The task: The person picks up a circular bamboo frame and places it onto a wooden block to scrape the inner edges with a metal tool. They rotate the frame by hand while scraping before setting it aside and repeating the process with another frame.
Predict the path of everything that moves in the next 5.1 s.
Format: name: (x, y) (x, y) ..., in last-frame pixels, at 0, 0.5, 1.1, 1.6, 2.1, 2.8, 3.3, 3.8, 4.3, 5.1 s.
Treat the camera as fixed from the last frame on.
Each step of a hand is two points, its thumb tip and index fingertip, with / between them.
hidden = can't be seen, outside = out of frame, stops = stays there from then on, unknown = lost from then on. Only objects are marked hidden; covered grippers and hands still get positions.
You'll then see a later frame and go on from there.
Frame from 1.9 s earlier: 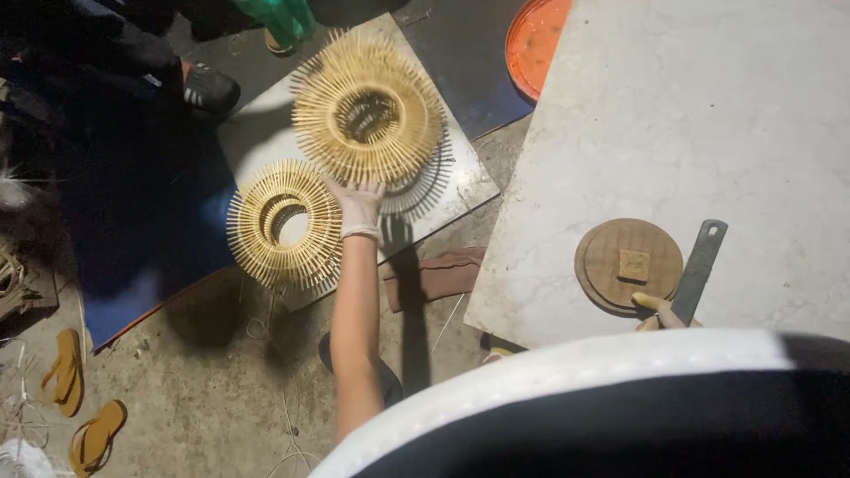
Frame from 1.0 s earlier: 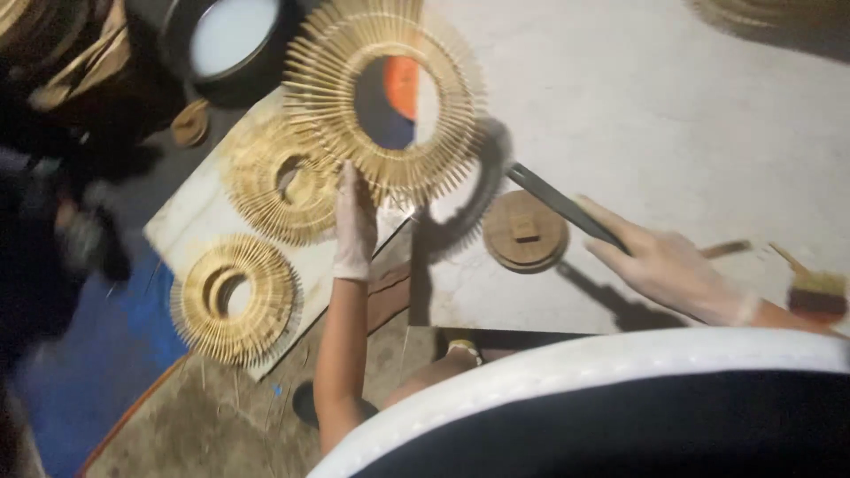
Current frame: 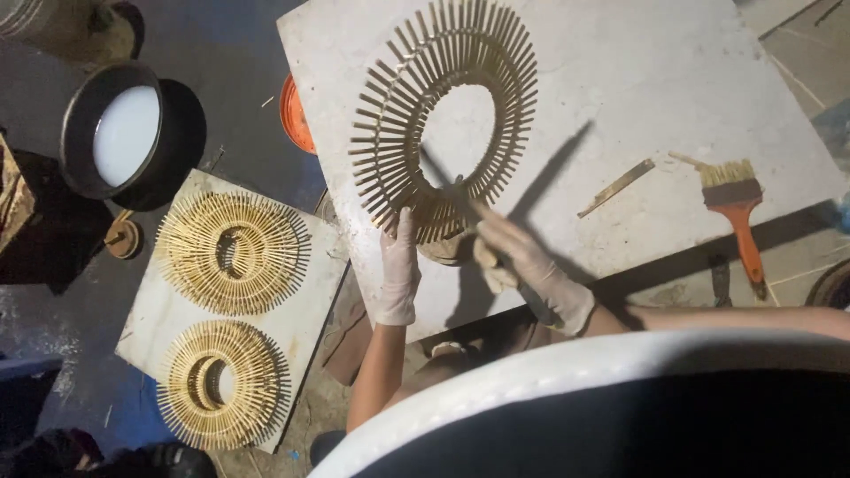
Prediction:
circular spoked bamboo frame: (448, 123) (463, 121) (446, 131) (465, 139) (480, 134) (460, 130) (471, 146) (380, 160) (436, 231) (452, 249)
long flat dark metal scraper: (489, 232) (552, 195) (548, 235) (501, 247) (556, 203) (495, 254) (504, 257) (503, 288) (551, 245) (576, 214)
round wooden block with square knob: (453, 235) (453, 235) (453, 235) (453, 235) (453, 235) (453, 235) (453, 235) (460, 219) (507, 134) (507, 134)
left hand: (407, 214)/(405, 199) (406, 215)/(395, 189) (406, 203)/(405, 187) (416, 219)/(412, 203) (417, 225)/(396, 199) (417, 208)/(419, 196) (413, 222)/(417, 207) (357, 242)/(353, 225) (411, 297)/(417, 275) (422, 265)/(397, 238)
right hand: (479, 226)/(477, 237) (545, 162)/(515, 147) (510, 226)/(498, 188) (502, 250)/(489, 240) (545, 187)/(520, 160) (521, 235)/(517, 208) (504, 248)/(493, 216) (487, 297)/(475, 276) (539, 232)/(535, 214) (581, 222)/(586, 193)

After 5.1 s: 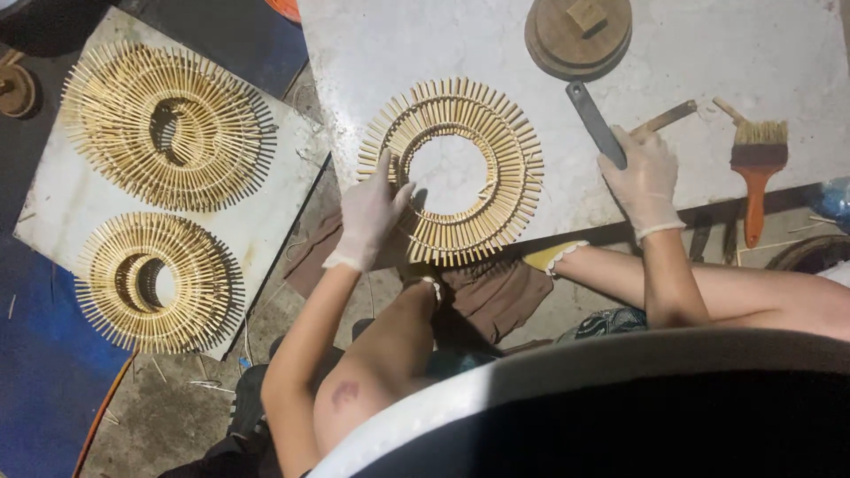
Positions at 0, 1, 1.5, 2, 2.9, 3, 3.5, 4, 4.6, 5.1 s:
circular spoked bamboo frame: (450, 173) (451, 189) (455, 183) (462, 187) (455, 194) (451, 189) (457, 183) (371, 117) (466, 166) (465, 171)
round wooden block with square knob: (579, 29) (579, 29) (579, 29) (579, 29) (579, 29) (579, 29) (574, 16) (476, 175) (466, 171) (466, 171)
left hand: (413, 187)/(386, 150) (426, 224)/(397, 192) (410, 193)/(396, 169) (450, 161)/(424, 141) (418, 184)/(404, 171) (413, 180)/(401, 167) (411, 176)/(400, 170) (313, 150)/(300, 140) (417, 162)/(408, 151) (461, 188)/(428, 138)
right hand: (596, 160)/(610, 128) (427, 140)/(452, 128) (494, 161)/(510, 166) (474, 142)/(471, 135) (436, 147)/(466, 136) (438, 144)/(468, 134) (567, 26)/outside (481, 156)/(475, 126) (544, 146)/(560, 121) (499, 184)/(522, 130)

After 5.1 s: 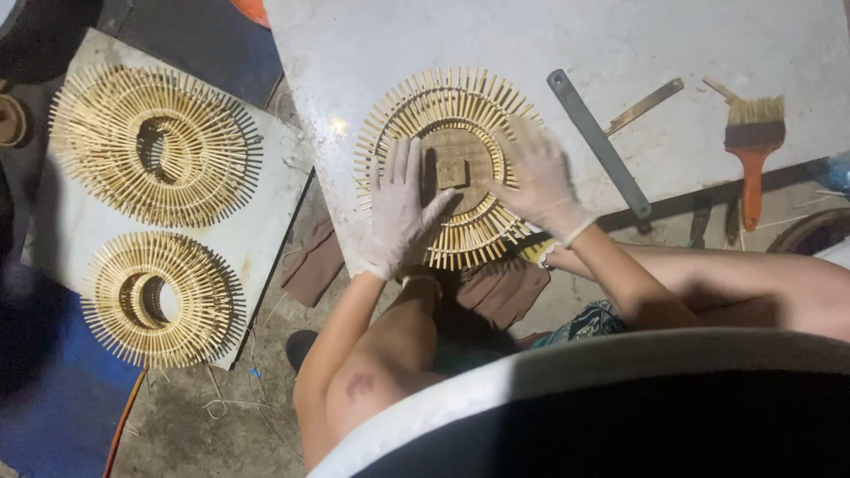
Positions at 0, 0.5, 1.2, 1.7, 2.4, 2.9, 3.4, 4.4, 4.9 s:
circular spoked bamboo frame: (452, 169) (456, 163) (441, 173) (417, 173) (414, 173) (412, 170) (412, 181) (411, 179) (409, 175)
long flat dark metal scraper: (599, 143) (599, 143) (617, 154) (556, 203) (547, 190) (552, 169) (551, 193) (547, 188) (545, 175)
round wooden block with square knob: (453, 171) (453, 171) (437, 172) (419, 172) (415, 173) stops
left hand: (448, 187)/(410, 138) (452, 185)/(424, 141) (453, 177)/(445, 157) (450, 196)/(410, 138) (450, 195)/(411, 142) (447, 189)/(408, 138) (438, 189)/(417, 139) (436, 172)/(401, 132) (435, 172)/(399, 133)
right hand: (488, 178)/(506, 121) (516, 161)/(530, 120) (612, 141)/(614, 111) (526, 178)/(534, 143) (530, 162)/(528, 128) (528, 147)/(520, 111) (526, 174)/(525, 138) (529, 158)/(523, 131) (509, 156)/(509, 124)

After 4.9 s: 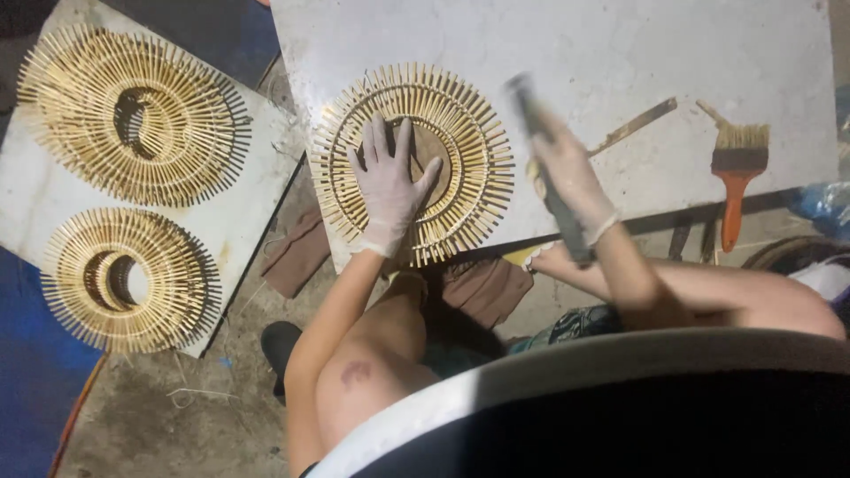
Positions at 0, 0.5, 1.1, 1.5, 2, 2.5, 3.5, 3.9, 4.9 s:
circular spoked bamboo frame: (412, 165) (417, 164) (417, 160) (415, 163) (414, 159) (412, 159) (428, 170) stops
long flat dark metal scraper: (551, 170) (545, 230) (551, 207) (547, 220) (564, 196) (558, 196) (591, 144) (586, 139) (556, 253)
left hand: (438, 164)/(405, 123) (449, 179)/(442, 121) (446, 155)/(424, 109) (445, 152)/(423, 108) (444, 153)/(423, 109) (444, 154)/(422, 109) (440, 165)/(421, 112) (438, 163)/(421, 113) (445, 177)/(411, 127)
right hand: (514, 151)/(515, 122) (527, 217)/(516, 181) (529, 205)/(524, 187) (537, 214)/(515, 197) (536, 196)/(541, 186) (533, 198)/(540, 189) (533, 144)/(548, 137) (528, 154)/(542, 146) (536, 222)/(541, 180)

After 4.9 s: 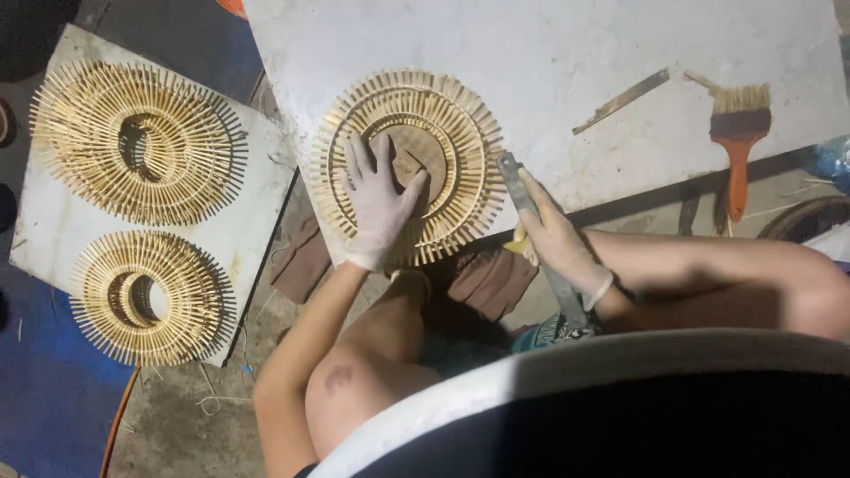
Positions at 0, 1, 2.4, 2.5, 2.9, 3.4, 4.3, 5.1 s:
long flat dark metal scraper: (546, 243) (542, 160) (529, 191) (536, 194) (531, 194) (552, 206) (562, 223) (551, 171)
left hand: (427, 177)/(387, 130) (421, 181)/(393, 132) (420, 195)/(403, 144) (419, 187)/(396, 139) (417, 176)/(386, 133) (427, 187)/(403, 125) (431, 166)/(388, 121) (435, 169)/(414, 116)
right hand: (522, 214)/(525, 169) (505, 145)/(502, 109) (504, 159)/(496, 128) (507, 164)/(500, 132) (511, 161)/(506, 140) (528, 180)/(527, 147) (536, 198)/(540, 155) (517, 144)/(511, 104)

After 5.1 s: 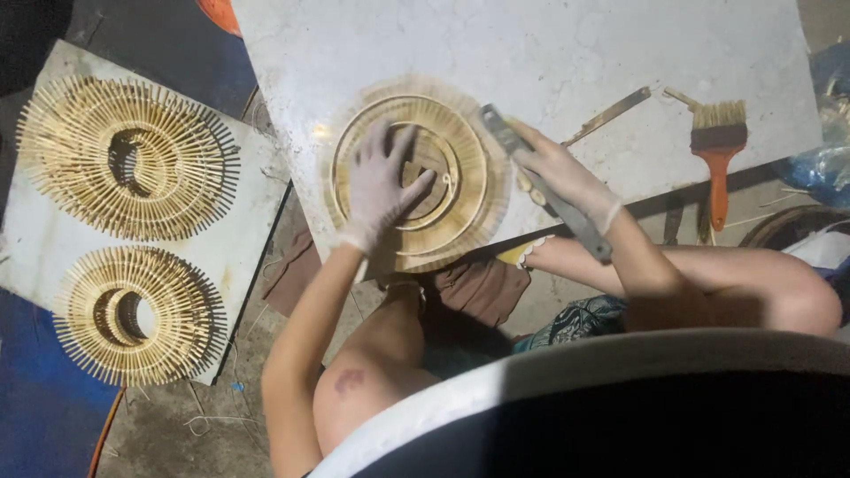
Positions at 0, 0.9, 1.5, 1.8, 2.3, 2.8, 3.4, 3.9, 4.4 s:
long flat dark metal scraper: (546, 183) (538, 237) (547, 228) (544, 219) (543, 223) (557, 181) (549, 250) (554, 208) (554, 167)
round wooden block with square knob: (410, 173) (417, 188) (421, 189) (415, 187) (415, 182) (414, 181) (414, 182) (411, 179) (411, 189)
left hand: (434, 180)/(414, 128) (436, 182)/(408, 136) (443, 193)/(426, 138) (436, 182)/(413, 131) (434, 185)/(399, 131) (437, 193)/(401, 131) (437, 192)/(403, 131) (438, 191)/(400, 128) (430, 201)/(409, 138)
right hand: (514, 156)/(507, 119) (527, 194)/(531, 162) (541, 184)/(540, 147) (531, 172)/(539, 133) (519, 184)/(521, 138) (522, 185)/(512, 164) (514, 258)/(485, 216) (535, 209)/(500, 188) (514, 156)/(496, 125)

